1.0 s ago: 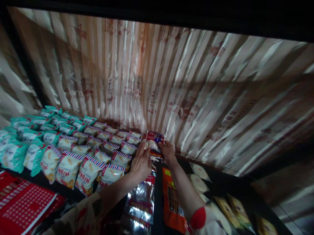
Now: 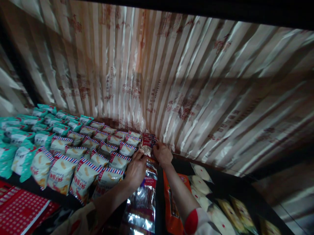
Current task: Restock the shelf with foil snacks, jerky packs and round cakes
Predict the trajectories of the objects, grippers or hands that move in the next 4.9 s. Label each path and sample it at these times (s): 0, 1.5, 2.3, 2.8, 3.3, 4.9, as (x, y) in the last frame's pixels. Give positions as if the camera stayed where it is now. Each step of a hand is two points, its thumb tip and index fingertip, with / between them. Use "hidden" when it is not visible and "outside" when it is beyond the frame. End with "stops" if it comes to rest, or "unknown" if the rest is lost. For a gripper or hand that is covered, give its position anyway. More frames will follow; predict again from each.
left hand: (144, 162)/(150, 158) (156, 152)/(154, 144) (158, 154)/(154, 141) (157, 154)/(153, 147) (158, 153)/(154, 144) outside
right hand: (156, 146)/(155, 145) (148, 139)/(146, 139) (145, 139)/(143, 141) (158, 137)/(153, 141) (165, 140)/(158, 141) unknown

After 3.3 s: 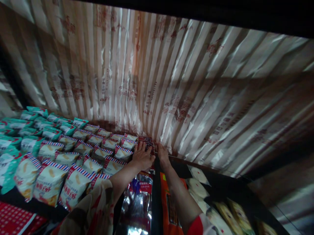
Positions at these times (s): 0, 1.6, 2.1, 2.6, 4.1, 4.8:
red and silver foil snack packet: (146, 145) (143, 154) (143, 154) (143, 154) hidden hidden
red and silver foil snack packet: hidden outside outside outside (143, 162) (141, 163)
left hand: (154, 156)/(150, 147) outside outside outside (134, 179)/(135, 173) (132, 187)/(133, 173)

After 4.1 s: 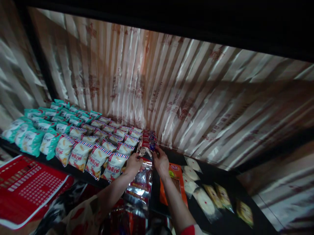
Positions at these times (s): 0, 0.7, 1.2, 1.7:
left hand: (141, 159)/(141, 155) (139, 163)/(140, 155) (140, 160)/(143, 156) (144, 155)/(147, 149)

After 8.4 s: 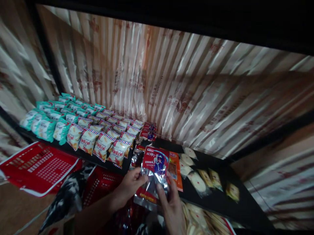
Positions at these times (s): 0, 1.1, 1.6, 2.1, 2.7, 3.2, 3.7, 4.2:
red and silver foil snack packet: (153, 176) (152, 152) (151, 154) (164, 153) (166, 152) (151, 136) (148, 137) (147, 137)
left hand: (152, 176)/(150, 177) (143, 162)/(141, 163) (143, 166)/(140, 166) (140, 157)/(144, 154) (148, 152)/(149, 144) (149, 157)/(148, 148) (147, 158)/(147, 149) (147, 159)/(149, 151)
right hand: (161, 185)/(166, 173) (155, 157)/(162, 150) (155, 158)/(162, 152) (170, 158)/(174, 154) (170, 156)/(174, 154) (156, 136)/(161, 132) (154, 138)/(155, 134) (153, 139)/(153, 135)

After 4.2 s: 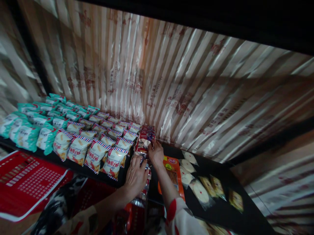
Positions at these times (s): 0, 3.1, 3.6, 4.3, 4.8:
red and silver foil snack packet: hidden outside outside (141, 204) (155, 200)
left hand: (146, 170)/(147, 161) outside unknown
right hand: (151, 145)/(151, 140) outside outside (149, 230)/(141, 219) (164, 217)/(157, 207)

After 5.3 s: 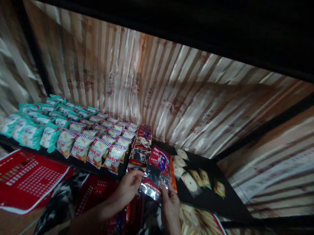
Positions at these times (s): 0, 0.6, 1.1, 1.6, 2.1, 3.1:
red and silver foil snack packet: (156, 172) (158, 151) (158, 139) (156, 139) (149, 136) (144, 138)
left hand: (144, 177)/(145, 176) (136, 163)/(142, 158) (144, 155)/(145, 148) (146, 156)/(145, 148) (145, 157)/(146, 152) (145, 159)/(145, 153)
right hand: (162, 181)/(159, 177) (162, 157)/(160, 156) (164, 144)/(161, 143) (160, 142)/(158, 142) (153, 136)/(152, 139) (149, 138)/(150, 136)

